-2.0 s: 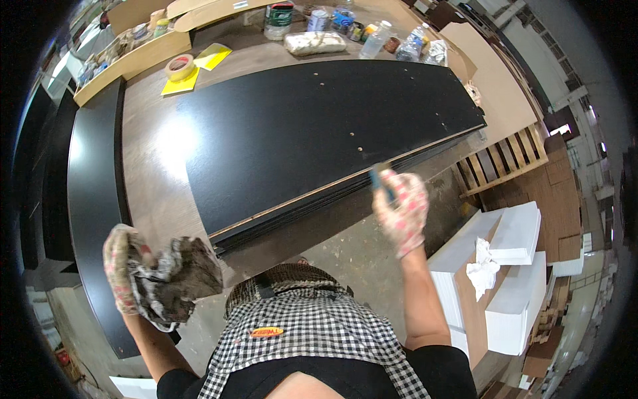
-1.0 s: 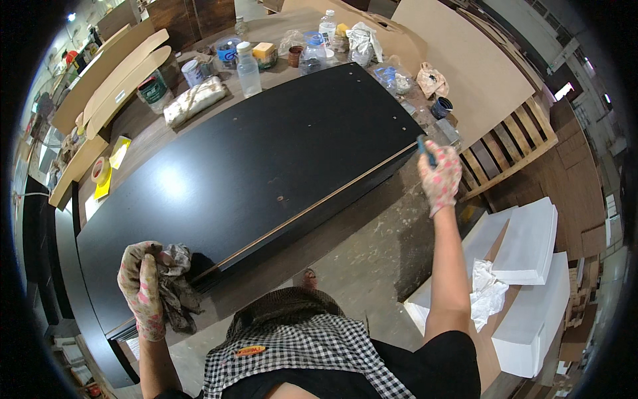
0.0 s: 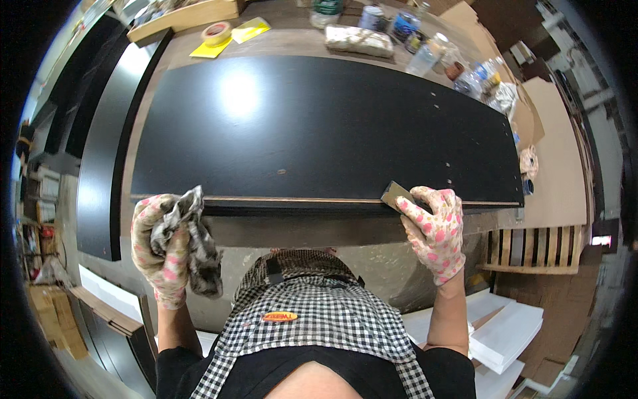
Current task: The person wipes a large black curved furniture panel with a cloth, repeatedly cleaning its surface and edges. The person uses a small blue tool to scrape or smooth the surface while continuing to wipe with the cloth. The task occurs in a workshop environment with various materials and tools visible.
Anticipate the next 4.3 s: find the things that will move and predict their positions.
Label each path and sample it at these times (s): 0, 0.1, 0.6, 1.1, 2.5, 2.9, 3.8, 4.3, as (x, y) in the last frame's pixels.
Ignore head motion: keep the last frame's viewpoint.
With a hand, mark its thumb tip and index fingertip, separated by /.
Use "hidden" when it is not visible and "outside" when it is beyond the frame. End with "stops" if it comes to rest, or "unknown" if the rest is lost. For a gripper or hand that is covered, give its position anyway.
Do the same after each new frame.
dirty gray cloth rag: (197, 239) (183, 267) (177, 296) (296, 295) (474, 209) (471, 202) (482, 161) (513, 170)
small blue sanding block: (399, 198) (375, 198) (146, 186) (339, 189) (521, 204) (507, 138) (516, 242) (517, 249)
left hand: (185, 229)/(165, 205) (165, 257)/(149, 231) (173, 282)/(171, 263) (291, 279)/(284, 257) (472, 191)/(478, 173) (468, 196)/(474, 184) (483, 162)/(488, 128) (523, 163)/(527, 155)
right hand: (407, 218)/(400, 200) (389, 219)/(375, 202) (167, 187)/(156, 186) (367, 200)/(352, 193) (520, 215)/(524, 204) (506, 147)/(509, 137) (515, 254)/(520, 242) (516, 263)/(519, 252)

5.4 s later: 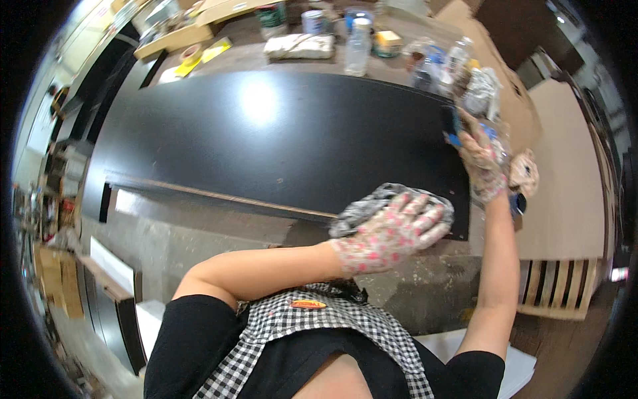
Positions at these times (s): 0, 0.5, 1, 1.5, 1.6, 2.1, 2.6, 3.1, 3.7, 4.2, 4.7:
dirty gray cloth rag: (377, 202) (141, 164) (110, 151) (120, 155) (127, 150) (112, 143) (103, 166) (128, 116) (162, 127) (233, 137) (258, 135)
small blue sanding block: (453, 126) (470, 128) (250, 57) (227, 74) (223, 75) (188, 90) (153, 100) (194, 95) (313, 86) (439, 106) (473, 122)
large black grooved furniture panel: (259, 145) (259, 145) (249, 140) (272, 158) (276, 160) (281, 177) stops
left hand: (408, 244)/(434, 222) (143, 178)/(138, 162) (108, 162)/(105, 149) (125, 176)/(128, 155) (142, 165)/(149, 142) (108, 128)/(110, 125) (95, 148)/(99, 143) (123, 118)/(130, 105) (164, 119)/(169, 116) (241, 128)/(241, 127) (262, 130)/(264, 128)
right hand: (473, 136)/(456, 111) (476, 133)/(478, 115) (253, 64)/(256, 46) (223, 83)/(235, 63) (220, 84)/(232, 63) (192, 97)/(188, 85) (160, 103)/(155, 96) (206, 101)/(202, 89) (317, 99)/(320, 87) (433, 110)/(434, 101) (475, 126)/(479, 121)

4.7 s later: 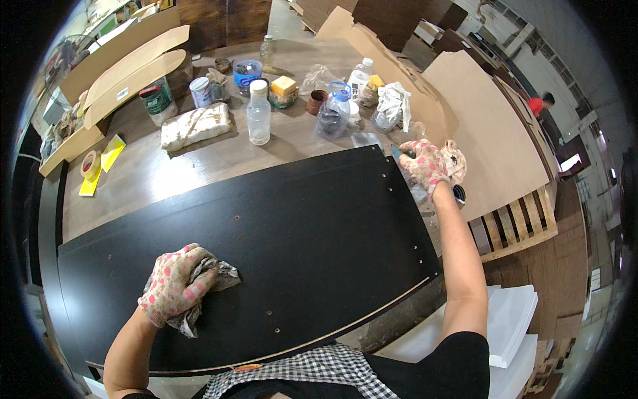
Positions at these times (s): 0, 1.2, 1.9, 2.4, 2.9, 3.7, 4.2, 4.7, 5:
dirty gray cloth rag: (211, 279) (59, 268) (299, 183) (355, 177) (374, 192) (213, 211) (68, 249) (89, 346) (194, 333)
small blue sanding block: (398, 154) (102, 191) (415, 198) (429, 198) (433, 197) (428, 191) (399, 174) (214, 173) (218, 187)
large black grooved furniture panel: (239, 262) (239, 262) (239, 262) (239, 262) (239, 262) (239, 262) (239, 262) (205, 258) (192, 262)
left hand: (214, 275)/(211, 265) (65, 274)/(54, 255) (365, 189)/(369, 172) (339, 200)/(341, 171) (350, 216)/(360, 190) (203, 231)/(187, 187) (77, 267)/(65, 251) (106, 363)/(87, 346) (226, 367)/(217, 345)
right hand: (402, 158)/(402, 149) (106, 205)/(102, 188) (424, 200)/(421, 184) (438, 207)/(439, 190) (439, 205)/(442, 192) (434, 202)/(433, 189) (400, 183)/(408, 162) (226, 177)/(215, 140) (232, 191)/(219, 154)

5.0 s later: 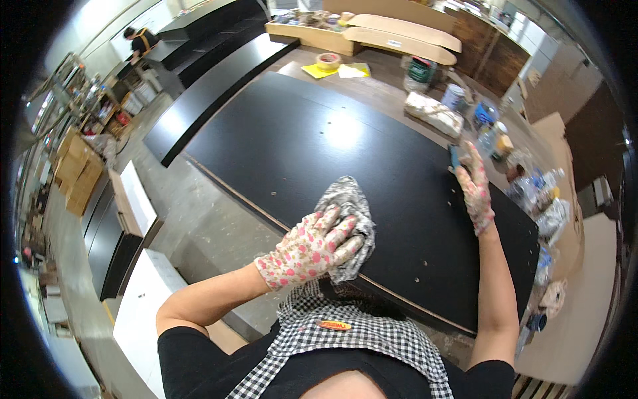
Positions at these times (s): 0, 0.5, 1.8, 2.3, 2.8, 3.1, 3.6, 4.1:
dirty gray cloth rag: (349, 214) (383, 67) (384, 51) (493, 196) (491, 196) (488, 190) (486, 181) (490, 181)
small blue sanding block: (455, 158) hidden (533, 294) (532, 263) (535, 273) (529, 282) (514, 339) (512, 328)
large black grooved furniture panel: (349, 190) (458, 160) (433, 223) (456, 232) stops
left hand: (331, 260)/(355, 239) (370, 101)/(402, 68) (377, 29)/(381, 26) (489, 203)/(499, 183) (486, 200)/(495, 185) (485, 194)/(493, 178) (483, 190)/(489, 170) (488, 189)/(490, 171)

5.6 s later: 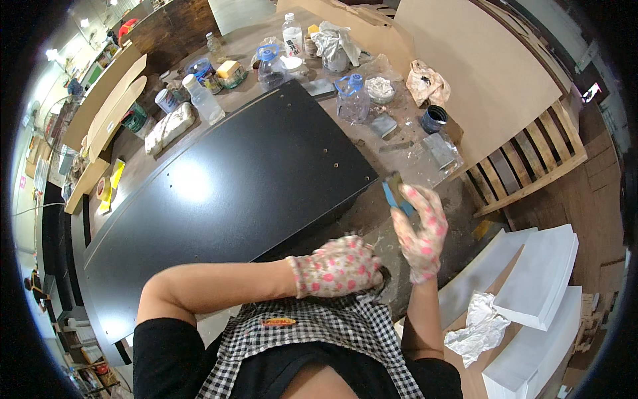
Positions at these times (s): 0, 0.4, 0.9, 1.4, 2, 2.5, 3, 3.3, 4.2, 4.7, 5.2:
dirty gray cloth rag: (380, 279) (317, 286) (284, 302) (206, 342) (191, 348) (196, 344) (222, 331) (256, 314) (199, 183) (190, 203) (99, 307)
small blue sanding block: (396, 195) (365, 201) (367, 200) (149, 329) (141, 333) (162, 326) (237, 292) (266, 262) (428, 228) (421, 193) (147, 213)
left hand: (368, 276)/(371, 271) (303, 295)/(311, 284) (271, 319)/(278, 302) (210, 351)/(208, 338) (192, 359)/(187, 343) (195, 354)/(193, 338) (216, 344)/(219, 326) (245, 332)/(251, 311) (206, 208)/(194, 173) (201, 240)/(186, 207) (100, 311)/(97, 310)
right hand: (396, 213)/(408, 189) (362, 218)/(372, 192) (362, 214)/(372, 189) (162, 338)/(142, 327) (154, 345)/(139, 334) (170, 333)/(156, 324) (232, 296)/(227, 281) (272, 277)/(265, 258) (424, 239)/(433, 223) (425, 212)/(427, 189) (157, 224)/(143, 205)

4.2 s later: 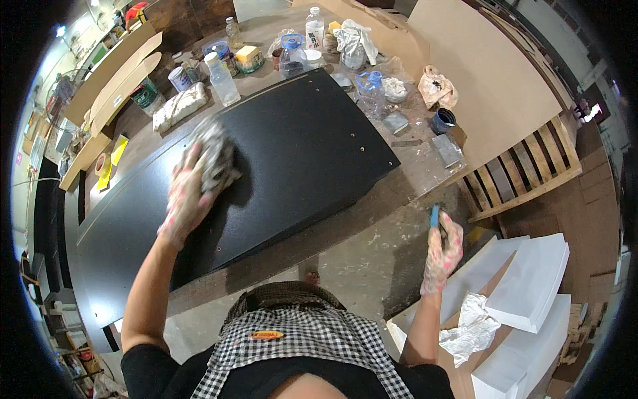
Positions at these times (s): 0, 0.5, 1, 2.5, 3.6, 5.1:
dirty gray cloth rag: (216, 158) (204, 177) (88, 288) (98, 281) (94, 285) (89, 248)
small blue sanding block: (437, 218) (435, 183) (160, 181) (93, 193) (98, 218) (191, 131)
large black grooved furniture panel: (219, 195) (219, 195) (219, 195) (212, 211) (215, 227) (227, 246)
left hand: (221, 184)/(212, 147) (212, 217)/(200, 181) (90, 292)/(86, 291) (104, 299)/(93, 278) (99, 294)/(91, 285) (92, 257)/(83, 242)
right hand: (433, 228)/(443, 213) (438, 200)/(441, 180) (171, 193)/(157, 173) (94, 199)/(91, 185) (102, 222)/(95, 215) (187, 140)/(191, 128)

